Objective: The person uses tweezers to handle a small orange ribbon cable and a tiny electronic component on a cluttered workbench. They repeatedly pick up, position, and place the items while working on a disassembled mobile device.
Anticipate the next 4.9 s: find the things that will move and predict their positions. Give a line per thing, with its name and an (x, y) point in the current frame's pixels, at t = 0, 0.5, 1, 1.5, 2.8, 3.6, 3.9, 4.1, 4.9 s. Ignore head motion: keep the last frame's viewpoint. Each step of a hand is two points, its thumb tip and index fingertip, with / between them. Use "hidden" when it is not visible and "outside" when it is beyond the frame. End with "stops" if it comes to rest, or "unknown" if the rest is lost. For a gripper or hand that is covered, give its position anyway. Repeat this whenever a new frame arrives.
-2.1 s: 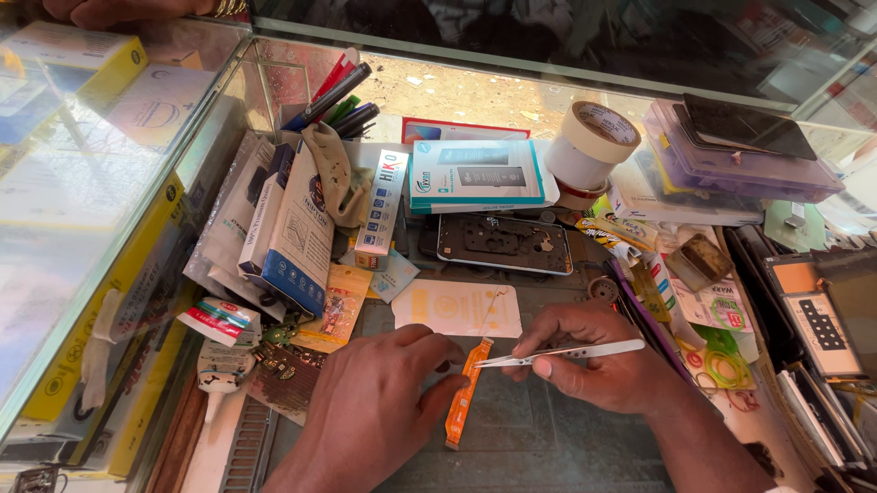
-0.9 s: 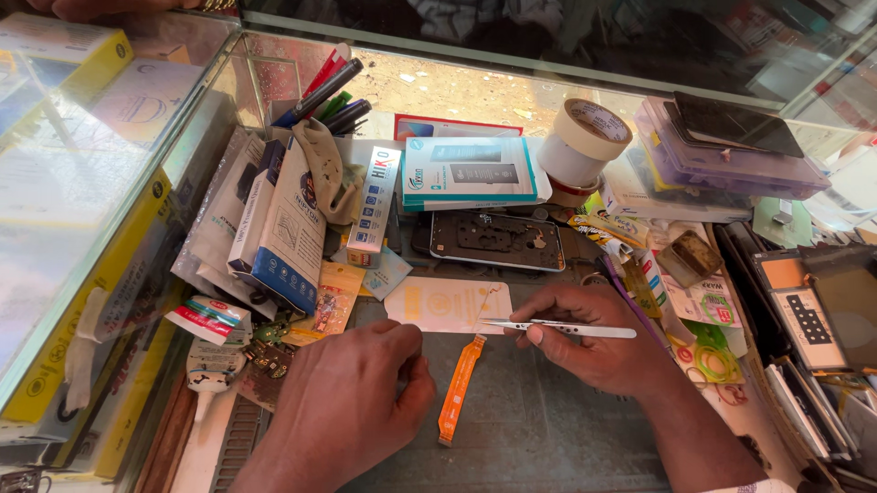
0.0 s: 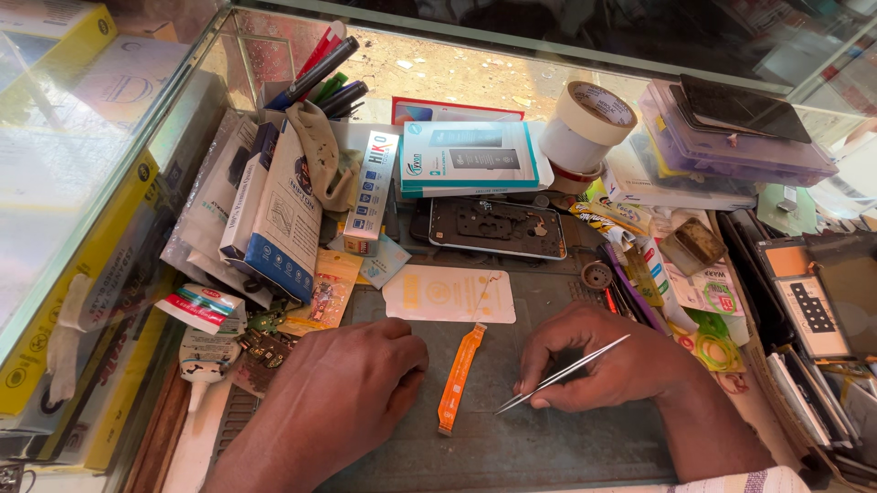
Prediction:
silver metal tweezers: (563, 374) (560, 376) (564, 369) (558, 356) (553, 363) stops
left hand: (417, 383)/(405, 371) (416, 382)/(407, 375) (418, 383)/(408, 373) (408, 368)/(403, 354) (429, 385)/(419, 370) (448, 404)/(435, 388) (437, 391)/(446, 366) (454, 389)/(460, 368) (445, 381)/(448, 369)
right hand: (537, 408)/(534, 393) (538, 409)/(535, 397) (539, 401)/(541, 390) (533, 382)/(534, 371) (528, 389)/(524, 379) (523, 388)/(515, 375) (523, 393)/(517, 374) (521, 392)/(515, 375) (523, 389)/(521, 369)

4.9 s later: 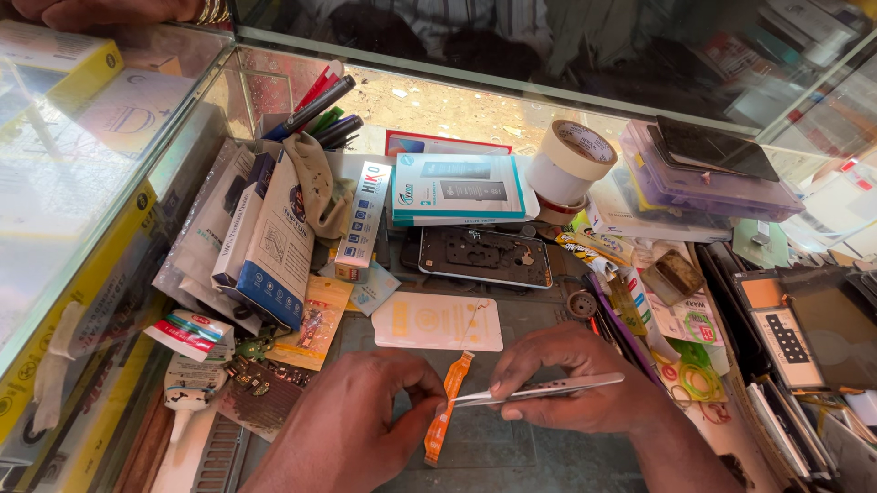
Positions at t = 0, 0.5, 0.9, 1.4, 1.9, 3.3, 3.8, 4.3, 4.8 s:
silver metal tweezers: (539, 390) (549, 360) (553, 344) (559, 336) (547, 346) (501, 379) (516, 380) (538, 355) (567, 314)
left hand: (432, 409)/(435, 397) (413, 393)/(409, 385) (410, 397)/(406, 386) (391, 401)/(404, 382) (401, 391)/(404, 379) (411, 392)/(410, 377) (428, 408)/(423, 392) (414, 398)/(418, 382) (421, 391)/(409, 382)
right hand: (511, 418)/(508, 397) (520, 380)/(517, 360) (522, 361)/(518, 345) (528, 350)/(525, 335) (516, 367)/(515, 349) (470, 397)/(478, 389) (482, 403)/(490, 390) (505, 362)/(506, 361) (543, 304)/(538, 300)

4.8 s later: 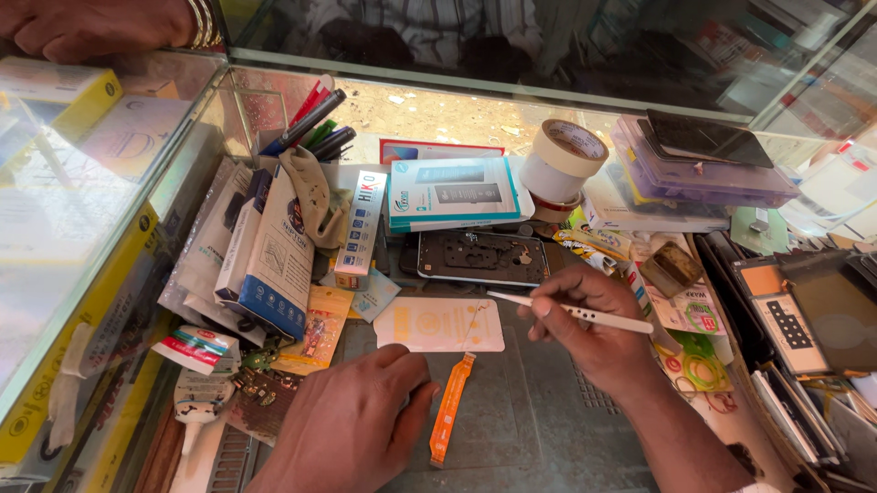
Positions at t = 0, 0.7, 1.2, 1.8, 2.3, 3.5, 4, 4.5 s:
silver metal tweezers: (569, 311) (623, 274) (625, 273) (627, 258) (613, 260) (621, 258) (527, 435) (502, 477)
left hand: (427, 394)/(415, 386) (426, 389)/(422, 373) (416, 396)/(416, 380) (434, 410)/(424, 399) (434, 405)/(421, 400) (424, 407)/(414, 396) (435, 405)/(425, 402) (434, 405)/(420, 405)
right hand: (544, 302)/(539, 299) (624, 257)/(591, 249) (593, 260)/(590, 240) (589, 267)/(593, 264) (581, 271)/(587, 268) (598, 264)/(597, 268) outside/(525, 481) outside

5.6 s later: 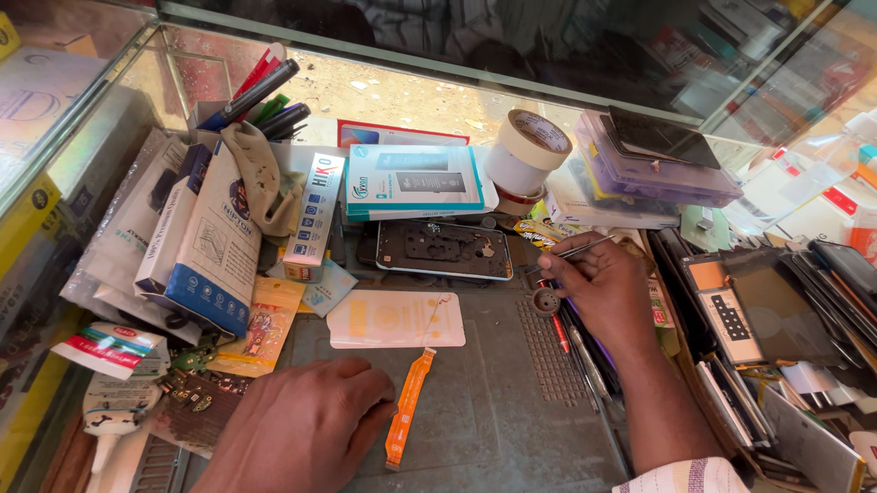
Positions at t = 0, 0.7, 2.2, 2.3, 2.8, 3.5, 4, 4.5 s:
silver metal tweezers: (571, 252) (571, 251) (569, 253) (569, 253) (576, 252) (568, 256) (583, 254) (501, 436)
right hand: (546, 260)/(554, 253) (549, 257)/(553, 255) (542, 257)/(551, 253) (542, 257)/(550, 253) (549, 255)/(556, 252) (546, 258)/(551, 255) (562, 256)/(565, 255) (504, 476)/(498, 457)

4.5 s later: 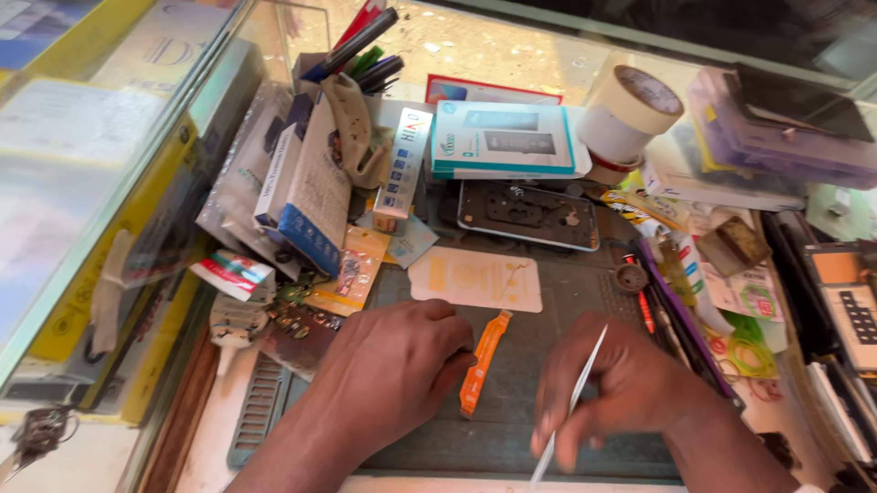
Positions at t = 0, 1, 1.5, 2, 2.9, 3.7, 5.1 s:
silver metal tweezers: (570, 405) (574, 315) (551, 323) (570, 311) (561, 331) (614, 261) (643, 260)
left hand: (466, 363)/(451, 358) (472, 361)/(463, 344) (478, 434)/(471, 375) (482, 434)/(462, 392) (487, 390)/(479, 378) (472, 369)/(464, 356) (442, 397)/(463, 371)
right hand: (570, 444)/(565, 425) (560, 326)/(559, 319) (531, 330)/(531, 331) (545, 318)/(553, 319) (553, 350)/(543, 336) (594, 261)/(593, 256) (623, 245)/(639, 262)

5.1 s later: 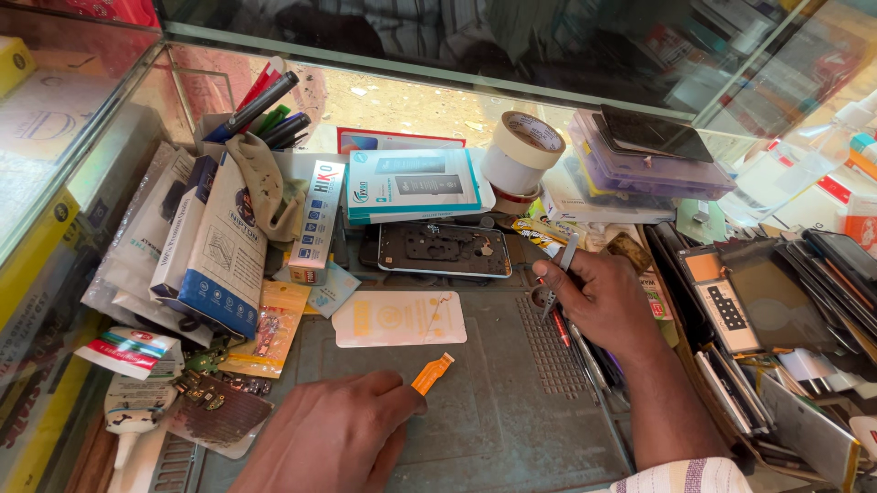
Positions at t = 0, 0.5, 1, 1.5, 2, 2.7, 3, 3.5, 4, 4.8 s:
right hand: (540, 267)/(556, 280) (537, 271)/(545, 276) (542, 268)/(549, 270) (536, 275)/(542, 280) (533, 285)/(544, 293) (535, 284)/(545, 290) (538, 280)/(545, 288) (536, 282)/(547, 289) (541, 279)/(547, 283) (536, 284)/(545, 290)

